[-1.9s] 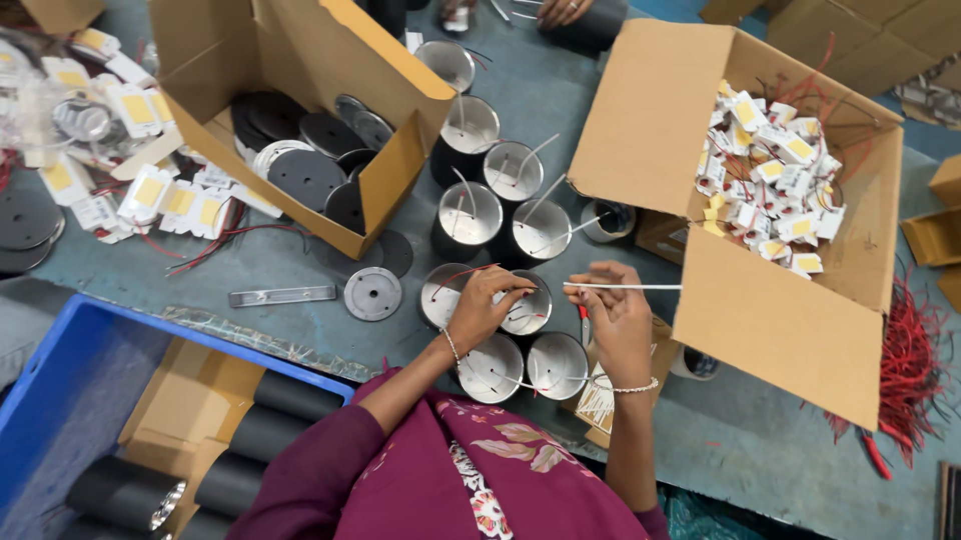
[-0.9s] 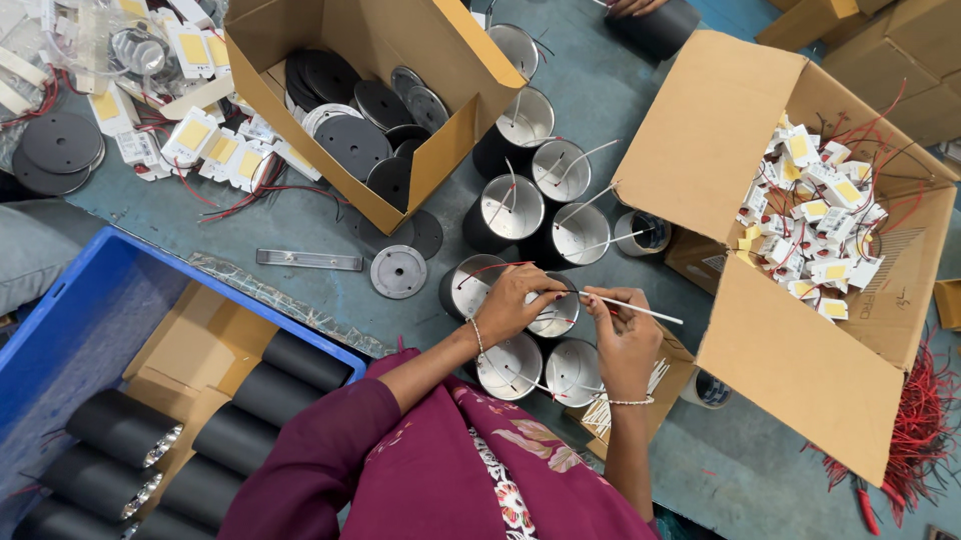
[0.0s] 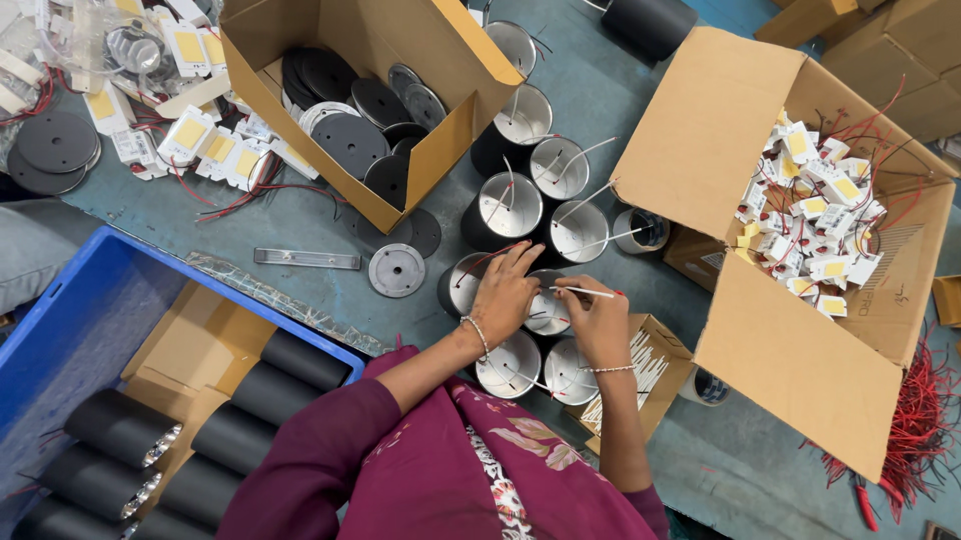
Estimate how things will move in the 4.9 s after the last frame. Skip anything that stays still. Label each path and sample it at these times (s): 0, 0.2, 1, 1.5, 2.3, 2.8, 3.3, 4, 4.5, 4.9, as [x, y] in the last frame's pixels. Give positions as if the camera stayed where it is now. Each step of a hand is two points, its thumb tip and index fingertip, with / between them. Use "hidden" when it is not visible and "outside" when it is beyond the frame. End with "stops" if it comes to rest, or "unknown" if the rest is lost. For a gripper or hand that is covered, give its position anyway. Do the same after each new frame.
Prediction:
white wire sleeve: [586, 291] [577, 293] [543, 302] hidden hidden hidden hidden hidden hidden hidden
white wire sleeve: hidden hidden hidden hidden [656, 324] [570, 289] [561, 304] [577, 311] [561, 300] [548, 302]
left hand: [537, 290]/[535, 285] [533, 292]/[529, 287] [520, 338]/[532, 311] [513, 323]/[529, 299] [507, 309]/[523, 298] [495, 305]/[519, 292] [500, 308]/[517, 297] stops
right hand: [563, 293]/[560, 283] [559, 292]/[556, 284] [673, 341]/[668, 337] [625, 392]/[622, 396] [624, 361]/[619, 345] [529, 307]/[532, 292] [522, 307]/[522, 297] [528, 310]/[521, 297] [518, 310]/[520, 297] [513, 309]/[522, 306]

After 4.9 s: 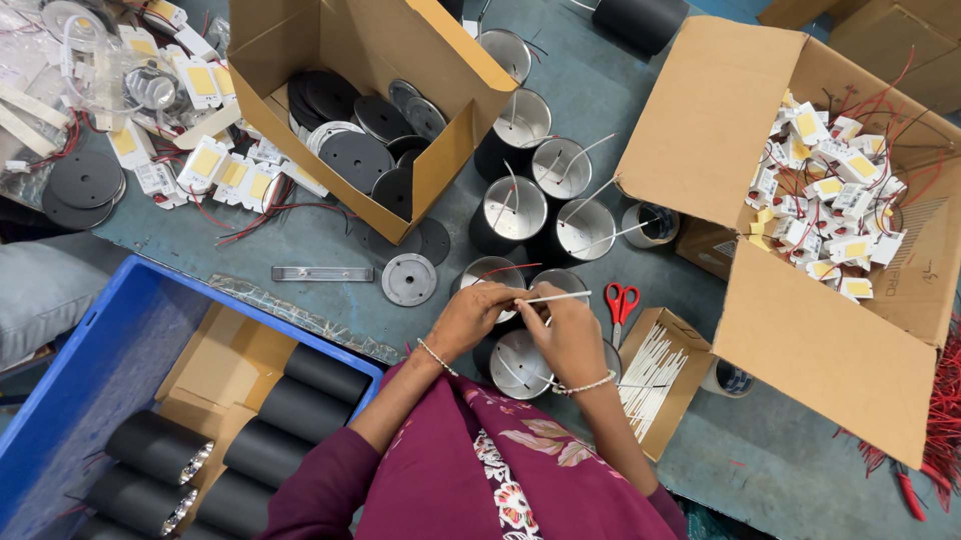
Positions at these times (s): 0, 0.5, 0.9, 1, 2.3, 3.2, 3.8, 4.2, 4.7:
white wire sleeve: [556, 297] [539, 303] [542, 296] [538, 292] [515, 275] stops
left hand: [510, 307]/[528, 291] [495, 302]/[496, 287] [503, 298]/[502, 294] [503, 297]/[502, 293] [505, 285]/[497, 282] [505, 287]/[497, 282] [504, 282]/[497, 279] [510, 284]/[507, 280] [515, 286]/[525, 253]
right hand: [520, 305]/[529, 302] [518, 296]/[521, 290] [516, 295]/[517, 286] [516, 293]/[517, 288] [512, 298]/[515, 291] [511, 290]/[512, 284] [538, 306]/[546, 283] [684, 419]/[681, 414] [628, 405]/[634, 418]

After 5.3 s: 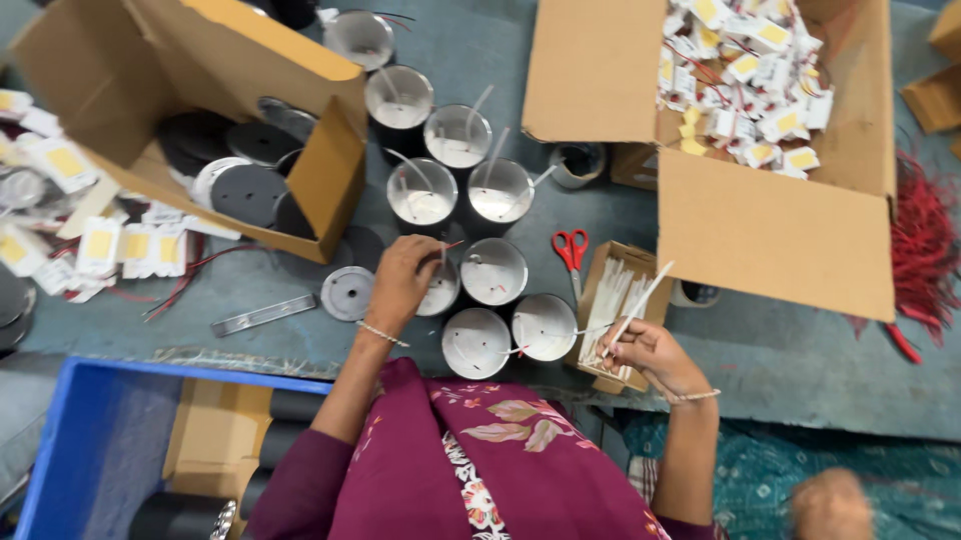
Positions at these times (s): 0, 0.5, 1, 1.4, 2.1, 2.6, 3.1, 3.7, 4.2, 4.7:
white wire sleeve: [637, 310] [470, 220] [430, 224] [435, 227] [409, 242] [428, 235] [434, 229] [434, 245] [411, 265] hidden
left hand: [438, 258]/[442, 245] [400, 263]/[407, 249] [397, 267]/[402, 256] [396, 267]/[402, 253] [400, 266]/[405, 255] [399, 266]/[406, 254] [397, 265]/[404, 253] [406, 274]/[405, 258] [399, 297]/[404, 288] [373, 303]/[374, 289]
right hand: [613, 346]/[606, 342] [435, 264]/[435, 249] [404, 261]/[404, 249] [408, 260]/[406, 248] [400, 264]/[400, 251] [404, 264]/[405, 249] [404, 265]/[402, 253] [404, 270]/[402, 261] [404, 278]/[401, 274] [403, 285]/[403, 281]

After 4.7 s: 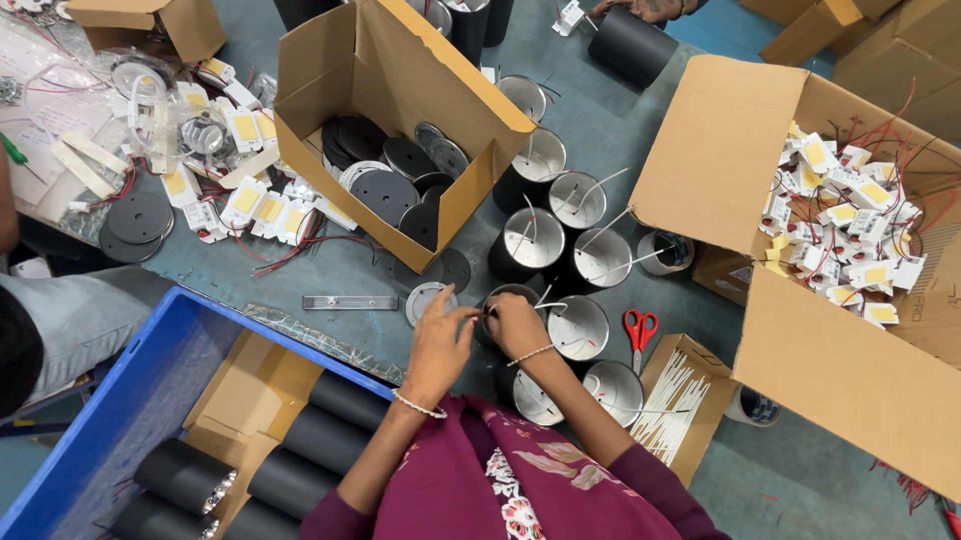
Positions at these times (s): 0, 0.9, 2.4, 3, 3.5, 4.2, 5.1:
black cylindrical lamp housing: [509, 307] [511, 313] [521, 307] [523, 304] [546, 262] [554, 204] [554, 204]
black cylindrical lamp housing: [577, 327] [577, 327] [577, 327] [588, 330] [605, 292] [611, 239] [611, 239]
black cylindrical lamp housing: [538, 395] [538, 395] [538, 395] [541, 367] [544, 320] [538, 266] [543, 235]
black cylindrical lamp housing: [611, 393] [609, 392] [629, 302] [637, 308] [653, 269] [663, 227] [663, 227]
black cylindrical lamp housing: [529, 245] [529, 245] [529, 245] [535, 243] [552, 201] [560, 146] [560, 146]
black cylindrical lamp housing: [598, 261] [598, 261] [598, 261] [605, 264] [612, 232] [617, 179] [617, 179]
black cylindrical lamp housing: [575, 202] [575, 202] [575, 202] [583, 207] [606, 176] [636, 134] [636, 134]
black cylindrical lamp housing: [532, 165] [532, 165] [532, 165] [542, 165] [563, 137] [590, 104] [590, 104]
left hand: [471, 324]/[474, 312] [530, 374]/[509, 332] [504, 383]/[481, 312] [529, 398]/[478, 316] [540, 358]/[492, 273] [544, 305]/[502, 237] [319, 471]/[285, 475]
right hand: [490, 317]/[490, 313] [599, 376]/[588, 346] [632, 359]/[666, 329] [570, 361]/[648, 324] [582, 323]/[652, 275] [558, 293]/[604, 269] [533, 320]/[541, 298]

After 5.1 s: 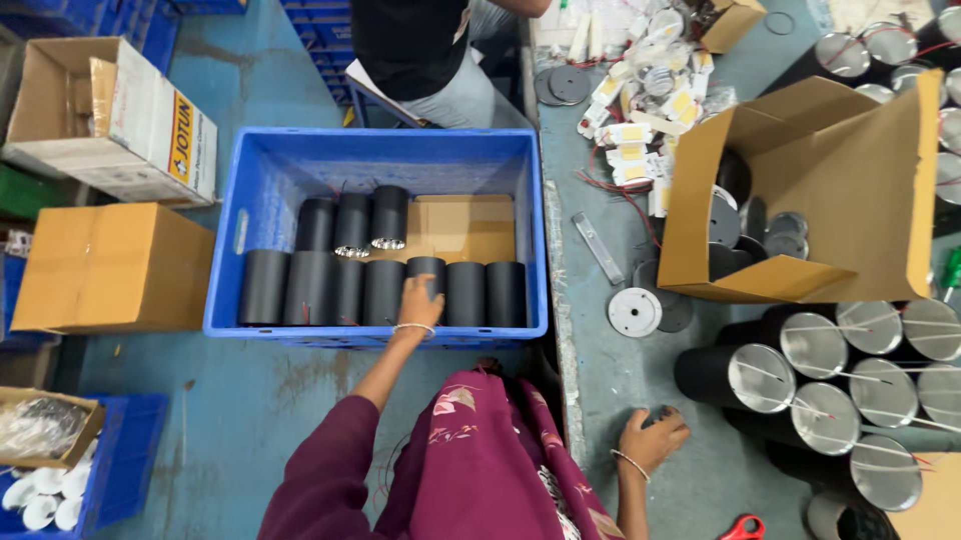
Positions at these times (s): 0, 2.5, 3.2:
black cylindrical lamp housing: [389, 218] [389, 218] [423, 210]
black cylindrical lamp housing: [353, 224] [375, 237] [385, 224]
left hand: [444, 292]/[434, 270] [397, 246]/[415, 233] [396, 248]/[414, 237]
right hand: [646, 410]/[671, 408] [616, 408]/[628, 408] [602, 404]/[615, 404]

